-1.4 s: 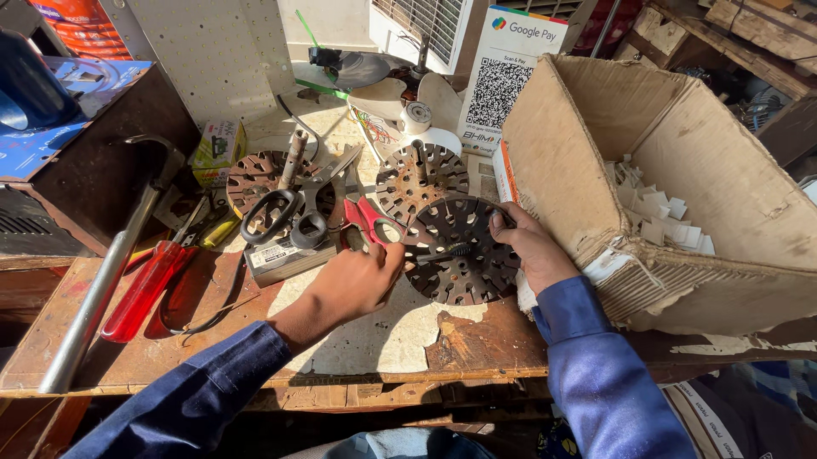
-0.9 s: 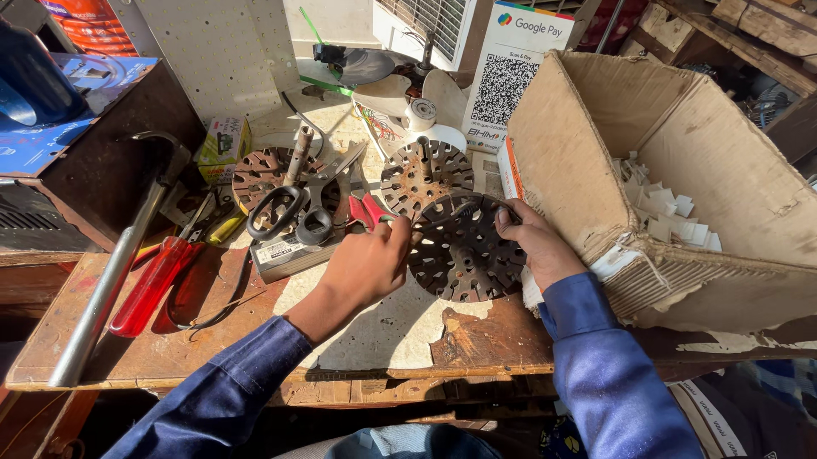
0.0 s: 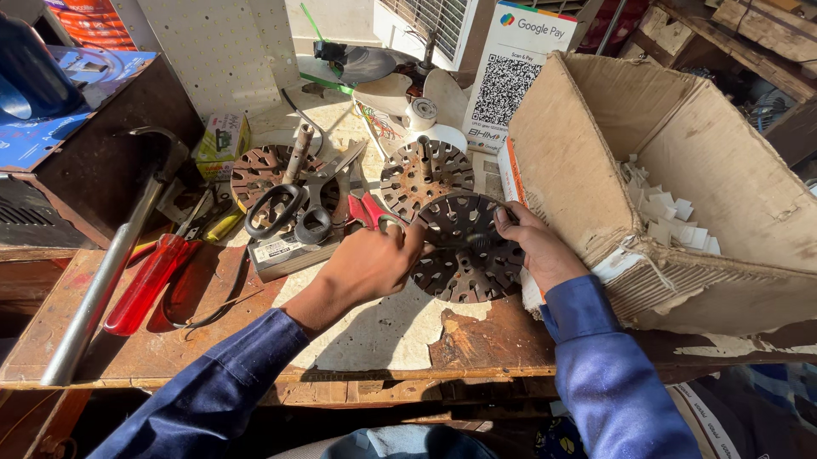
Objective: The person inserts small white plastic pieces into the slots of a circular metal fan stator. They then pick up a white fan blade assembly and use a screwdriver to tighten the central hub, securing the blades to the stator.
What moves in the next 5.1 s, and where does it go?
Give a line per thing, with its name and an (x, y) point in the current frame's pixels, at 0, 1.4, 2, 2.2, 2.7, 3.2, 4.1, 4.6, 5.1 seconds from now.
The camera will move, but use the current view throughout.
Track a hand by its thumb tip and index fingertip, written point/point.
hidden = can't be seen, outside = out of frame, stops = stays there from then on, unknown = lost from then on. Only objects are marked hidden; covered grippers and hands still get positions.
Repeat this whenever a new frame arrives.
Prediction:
dark slotted metal fan stator: (465, 247) (461, 248) (461, 247) (464, 245) (464, 241) (457, 246) (445, 247) (456, 254) (440, 246)
orange and black toothbrush: (419, 250) (432, 288) (443, 297) (455, 292) (456, 293) (444, 272) (419, 267) (410, 260) (425, 288)
left hand: (404, 251)/(401, 229) (411, 298)/(412, 279) (423, 307)/(420, 285) (445, 322)/(435, 293) (445, 306)/(435, 283) (438, 289)/(425, 268) (414, 298)/(402, 268) (413, 288)/(399, 263) (416, 316)/(406, 284)
right hand: (497, 222)/(489, 218) (496, 232)/(498, 225) (497, 230)/(495, 223) (500, 229)/(506, 227) (504, 217)/(489, 208) (483, 218)/(499, 201) (505, 217)/(490, 207) (519, 247)/(499, 231) (503, 252)/(481, 241)

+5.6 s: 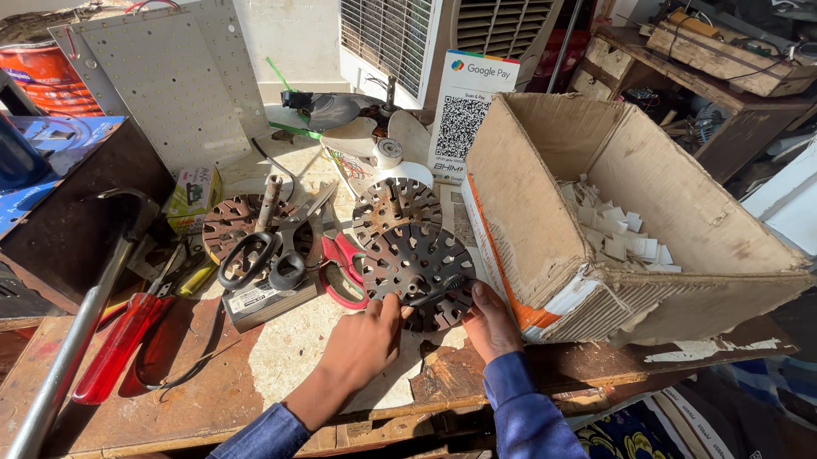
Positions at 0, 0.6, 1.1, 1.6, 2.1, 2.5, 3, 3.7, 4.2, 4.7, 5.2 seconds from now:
dark slotted metal fan stator: (419, 275) (420, 274) (422, 272) (421, 273) (418, 275) (421, 275) (423, 274) (424, 274) (422, 273) (436, 271) (441, 271)
orange and black toothbrush: (405, 310) (407, 308) (419, 327) (419, 323) (418, 321) (418, 316) (417, 319) (389, 278) (376, 266) (380, 261) (388, 303)
left hand: (396, 337)/(386, 308) (401, 345)/(389, 310) (413, 336)/(399, 315) (421, 335)/(404, 325) (408, 341)/(398, 320) (410, 337)/(397, 324) (407, 341)/(395, 319) (391, 288)/(369, 286) (379, 272)/(358, 276) (387, 279)/(365, 278) (376, 313)/(367, 293)
right hand: (478, 278)/(457, 268) (479, 263)/(461, 262) (477, 271)/(470, 263) (468, 269)/(464, 266) (466, 278)/(458, 266) (477, 267)/(466, 273) (478, 262)/(471, 270) (484, 269)/(464, 267) (469, 262)/(454, 255) (472, 263)/(466, 276) (482, 268)/(480, 247)

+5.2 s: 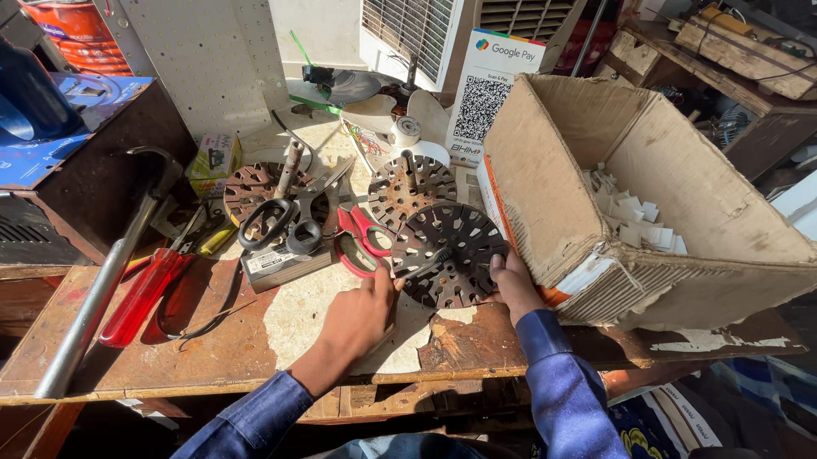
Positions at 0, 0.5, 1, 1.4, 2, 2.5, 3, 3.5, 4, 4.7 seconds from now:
orange and black toothbrush: (396, 283) (375, 248) (379, 276) (374, 281) (392, 295) (382, 294) (362, 259) (393, 271) (399, 279) (379, 268)
left hand: (383, 292)/(375, 272) (375, 272)/(358, 263) (371, 289)/(356, 274) (368, 317)/(352, 285) (389, 333)/(373, 301) (377, 325)/(363, 292) (357, 284)/(342, 270) (386, 295)/(371, 271) (391, 302)/(379, 272) (376, 296)/(360, 270)
right hand: (490, 255)/(490, 235) (490, 255)/(483, 245) (493, 252)/(485, 241) (497, 252)/(494, 238) (501, 254)/(496, 237) (498, 259)/(492, 249) (493, 260)/(484, 247) (488, 261)/(479, 251) stops

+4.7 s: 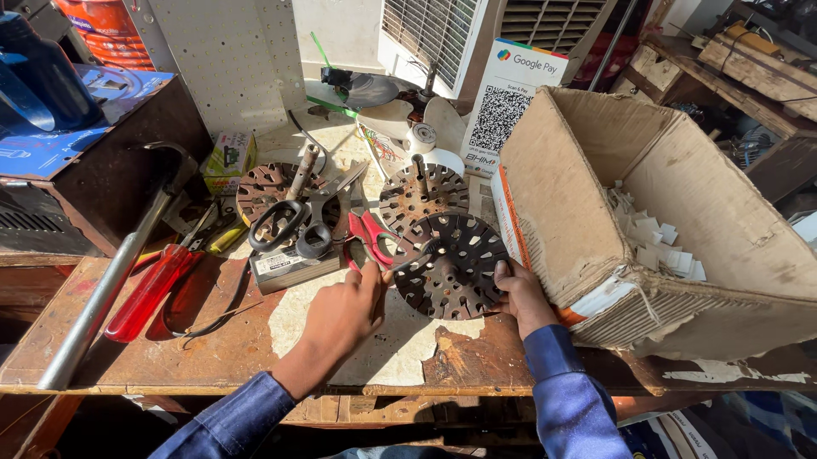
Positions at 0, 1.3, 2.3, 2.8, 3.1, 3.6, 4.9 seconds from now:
dark slotted metal fan stator: (451, 265) (454, 267) (465, 265) (464, 266) (457, 267) (454, 270) (468, 276)
orange and black toothbrush: (386, 273) (384, 301) (392, 300) (380, 277) (394, 304) (381, 297) (334, 297)
left hand: (381, 301)/(367, 274) (371, 320)/(362, 294) (380, 322)/(369, 301) (375, 310)/(362, 294) (369, 332)/(369, 308) (371, 337)/(360, 299) (368, 331)/(377, 272)

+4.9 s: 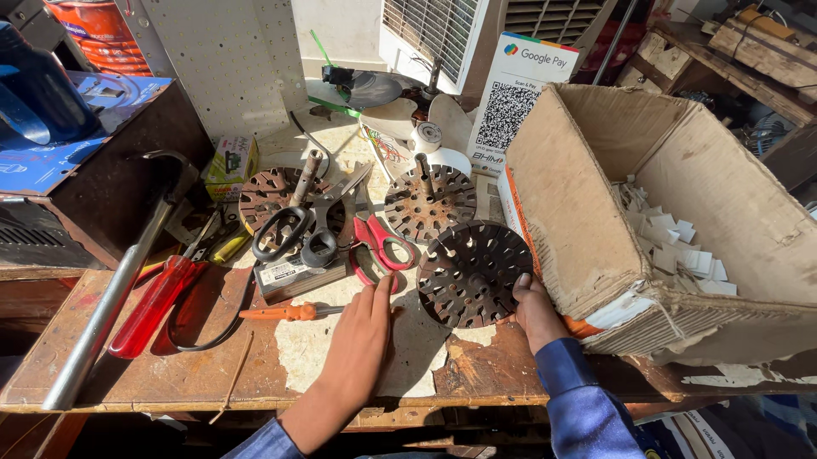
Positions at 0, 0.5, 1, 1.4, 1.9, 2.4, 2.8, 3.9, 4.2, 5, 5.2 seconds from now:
dark slotted metal fan stator: (475, 274) (476, 272) (474, 259) (473, 266) (475, 272) (476, 271) (474, 272) (485, 254) stops
white three-blade fan propeller: (428, 135) (428, 135) (428, 135) (428, 135) (429, 140) (429, 140) (428, 138) (315, 75) (342, 200) (377, 214) (371, 216)
left hand: (376, 333)/(384, 274) (419, 318)/(411, 265) (406, 253)/(393, 235) (389, 175)/(381, 155) (406, 172)/(388, 155) (404, 169)/(392, 168) (394, 170)/(384, 168) (246, 172)/(246, 146) (266, 268)/(275, 239) (329, 291)/(328, 264) (327, 281)/(331, 265)
right hand: (510, 282)/(508, 274) (513, 280)/(507, 276) (509, 284)/(519, 272) (511, 299)/(515, 291) (515, 305)/(512, 303) (515, 305)/(511, 306) (514, 306)/(513, 303) (514, 297)/(515, 311) (507, 281)/(481, 311) (459, 282)/(437, 265) (459, 283)/(421, 265)

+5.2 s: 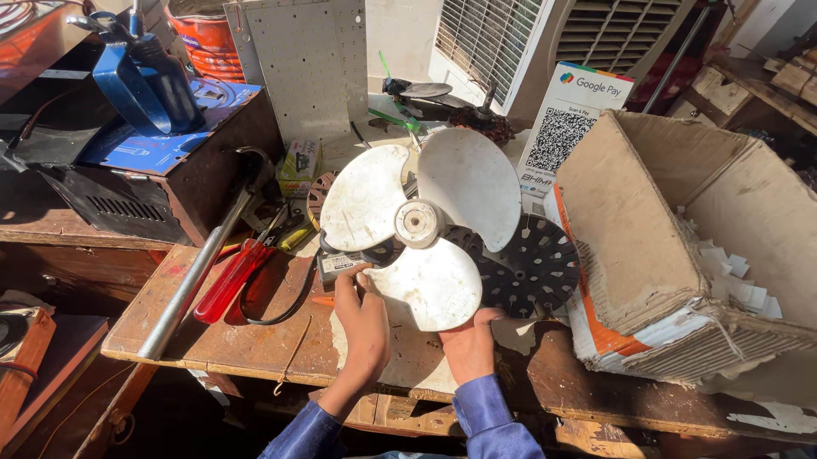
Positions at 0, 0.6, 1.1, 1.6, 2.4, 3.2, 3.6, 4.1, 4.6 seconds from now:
orange and black toothbrush: (325, 301) (364, 305) (337, 318) (384, 307) (378, 286) (422, 298) (430, 270) (433, 254) (435, 262)
white three-blade fan propeller: (417, 223) (462, 218) (454, 225) (464, 221) (473, 218) (460, 223) stops
left hand: (367, 282)/(371, 267) (366, 309)/(366, 278) (332, 338)/(344, 302) (371, 324)/(367, 306) (374, 307)/(368, 298) (415, 314)/(409, 302) (425, 284)/(420, 263) (425, 261)/(417, 246) (419, 273)/(410, 262)
right hand: (492, 299)/(455, 279) (453, 306)/(456, 283) (444, 315)/(453, 286) (461, 310)/(462, 291) (464, 307)/(460, 288) (516, 306)/(477, 277) (517, 304)/(482, 276) (512, 301)/(472, 275) (512, 300)/(473, 279)

